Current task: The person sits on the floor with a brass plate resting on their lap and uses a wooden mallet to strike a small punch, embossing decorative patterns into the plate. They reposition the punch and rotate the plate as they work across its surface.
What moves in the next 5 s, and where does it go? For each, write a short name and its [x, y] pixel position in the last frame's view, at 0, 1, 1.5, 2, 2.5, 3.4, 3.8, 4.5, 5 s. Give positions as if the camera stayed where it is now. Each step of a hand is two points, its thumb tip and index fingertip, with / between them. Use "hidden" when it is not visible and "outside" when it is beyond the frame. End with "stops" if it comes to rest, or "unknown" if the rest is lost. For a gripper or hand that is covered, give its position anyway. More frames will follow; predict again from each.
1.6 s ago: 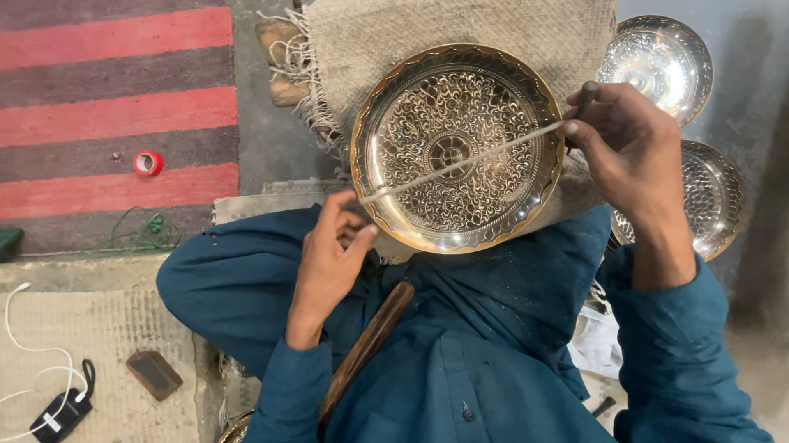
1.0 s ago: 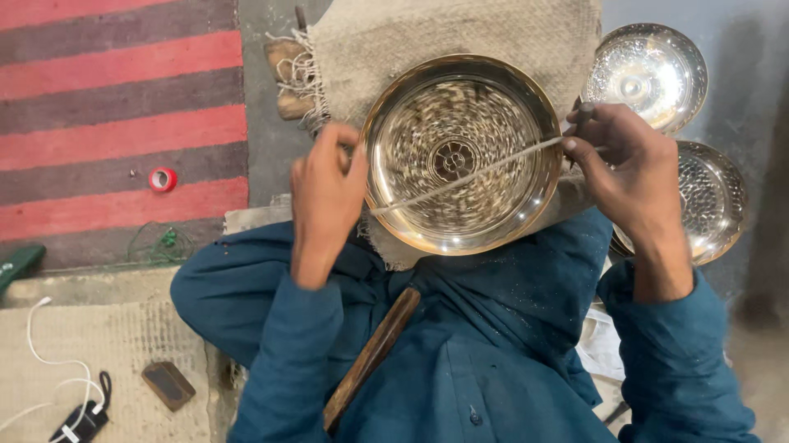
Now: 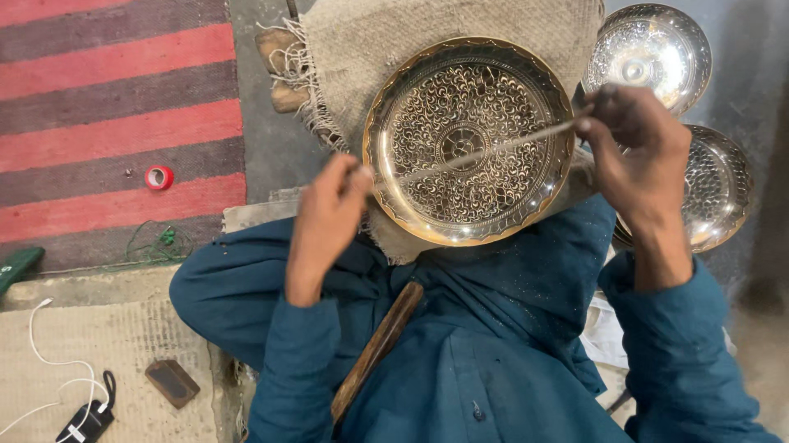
wooden mallet stick: [377, 348] [377, 348] [359, 361] [342, 269] [327, 229] [328, 200] [327, 203] [326, 206] [326, 211]
small metal punch: [592, 107] [505, 181] [438, 195] [438, 196] [429, 201] [435, 198] stops
thin beige strap: [475, 156] [461, 134] stops
left hand: [368, 170]/[362, 167] [357, 301]/[354, 300] [364, 377]/[353, 347] [350, 294]/[341, 249] [328, 262]/[327, 192] [328, 253]/[318, 181] [322, 247]/[320, 178] stops
right hand: [586, 122]/[596, 100] [508, 194]/[509, 172] [441, 207]/[429, 181] [437, 209]/[426, 183] [428, 216]/[418, 201] [434, 211]/[428, 181] stops

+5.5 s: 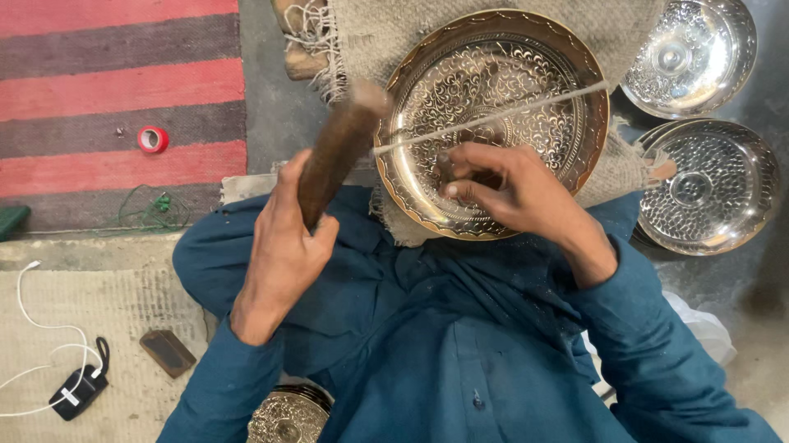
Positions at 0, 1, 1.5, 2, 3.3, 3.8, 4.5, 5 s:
wooden mallet stick: [323, 176] [343, 174] [342, 176] [341, 178] [344, 178] [338, 163] [350, 168] [358, 143]
small metal punch: [449, 176] [461, 171] [462, 168] [460, 172] [460, 170] [456, 167] [473, 166] [468, 166]
left hand: [323, 219]/[325, 152] [335, 226]/[331, 141] [320, 220]/[329, 150] [320, 205]/[341, 136] [329, 203]/[334, 134] [315, 188]/[334, 126] [330, 207]/[343, 134] [327, 180]/[358, 102]
right hand: [449, 192]/[444, 171] [460, 190]/[458, 166] [459, 186]/[458, 159] [455, 186]/[458, 173] [455, 187]/[460, 171] [453, 185]/[456, 160] [465, 182]/[471, 155] [460, 182]/[464, 158]

